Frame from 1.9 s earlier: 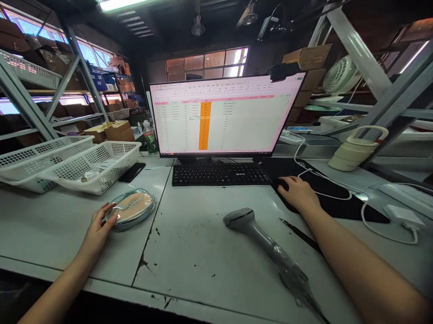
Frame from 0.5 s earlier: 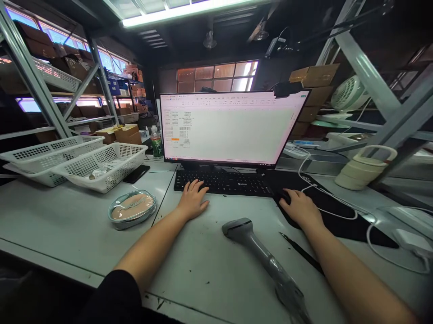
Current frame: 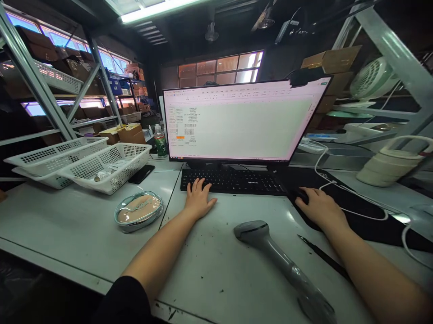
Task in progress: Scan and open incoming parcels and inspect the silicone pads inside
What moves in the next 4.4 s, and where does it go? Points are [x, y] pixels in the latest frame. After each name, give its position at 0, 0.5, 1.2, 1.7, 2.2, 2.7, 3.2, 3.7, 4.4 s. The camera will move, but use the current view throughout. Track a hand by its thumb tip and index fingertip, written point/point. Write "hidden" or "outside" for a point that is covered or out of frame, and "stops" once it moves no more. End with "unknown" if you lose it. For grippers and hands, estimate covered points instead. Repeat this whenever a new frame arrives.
left hand: [215, 199]/[210, 185] [216, 200]/[211, 187] [212, 197]/[203, 180] [209, 193]/[197, 176] [213, 196]/[201, 184] [211, 195]/[201, 180] unknown

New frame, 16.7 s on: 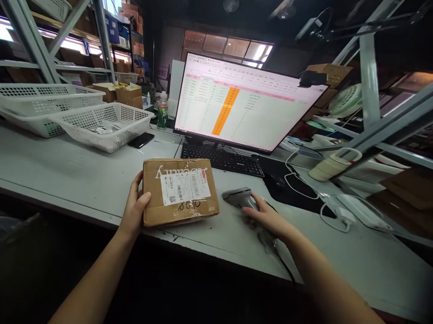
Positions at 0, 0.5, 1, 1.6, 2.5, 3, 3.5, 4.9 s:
brown cardboard parcel: [180, 191] [180, 196] [182, 199] [174, 203] [178, 202] [145, 192] [106, 181] [214, 220]
gray barcode scanner: [248, 205] [270, 223] [255, 211] [246, 204] stops
black utility knife: [306, 239] [306, 239] [306, 239] [306, 239] [306, 239] [306, 239] [279, 212] [244, 265]
left hand: [151, 190]/[144, 172] [152, 199]/[142, 175] [154, 198]/[142, 176] [153, 202]/[138, 180] [154, 198]/[139, 179] unknown
right hand: [244, 204]/[246, 190] [281, 243]/[261, 188] unknown

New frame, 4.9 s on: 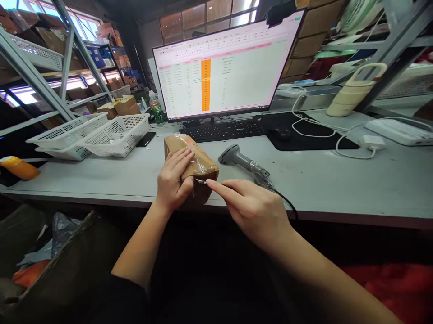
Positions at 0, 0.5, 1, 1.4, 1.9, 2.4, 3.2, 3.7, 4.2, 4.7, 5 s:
black utility knife: [205, 183] [204, 178] [206, 181] [205, 176] [244, 181] [238, 188] [208, 146] [221, 185] [301, 195] [219, 181] [221, 179]
left hand: [191, 175]/[196, 154] [187, 173]/[192, 154] [187, 172]/[193, 155] [188, 172]/[194, 157] [181, 172]/[184, 151] [169, 156]/[162, 150] [195, 187]/[194, 161] [194, 180]/[194, 158] [190, 181]/[191, 163] [189, 175]/[195, 160] [189, 176]/[195, 161]
right hand: [227, 191]/[206, 181] [227, 184]/[207, 174] [231, 190]/[209, 179] [229, 182]/[209, 171] [239, 183]/[228, 181] [233, 174]/[226, 183] [201, 150]/[200, 156] [236, 188]/[218, 181] [228, 184]/[211, 176] [235, 183]/[222, 176] [234, 183]/[221, 174]

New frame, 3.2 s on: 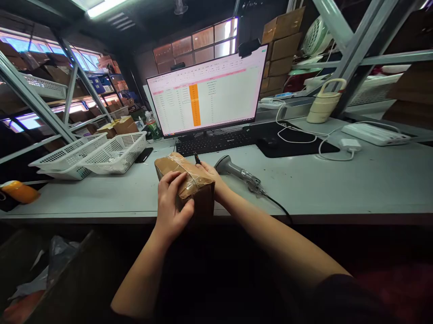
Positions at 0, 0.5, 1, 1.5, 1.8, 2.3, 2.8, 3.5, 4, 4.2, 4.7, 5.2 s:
brown cardboard parcel: [188, 183] [190, 186] [186, 187] [189, 183] [190, 182] [188, 182] [188, 185] [187, 184] [188, 186] [184, 184] [190, 190] [181, 190]
black utility knife: [198, 160] [205, 194] [270, 197] [207, 191] [208, 189] [205, 187] [219, 181] [271, 187] [233, 195] [230, 195] [224, 180] [239, 180]
left hand: [189, 198]/[186, 174] [187, 192]/[186, 172] [184, 193]/[184, 176] [182, 188]/[188, 174] [183, 188]/[188, 175] [180, 190]/[185, 177] [180, 191]/[184, 178] [180, 192]/[183, 181] [178, 183]/[177, 174] [157, 167]/[158, 157] [173, 205]/[172, 184] [177, 211]/[175, 198]
right hand: [193, 164]/[194, 169] [224, 197]/[208, 191] [217, 194]/[203, 188] [225, 192]/[212, 186] [224, 192]/[211, 185] [221, 192]/[209, 185] [235, 182]/[219, 175] [220, 188]/[206, 182] [228, 187]/[219, 187] [228, 184]/[220, 188] [219, 168]/[214, 171] [192, 191]/[181, 190]

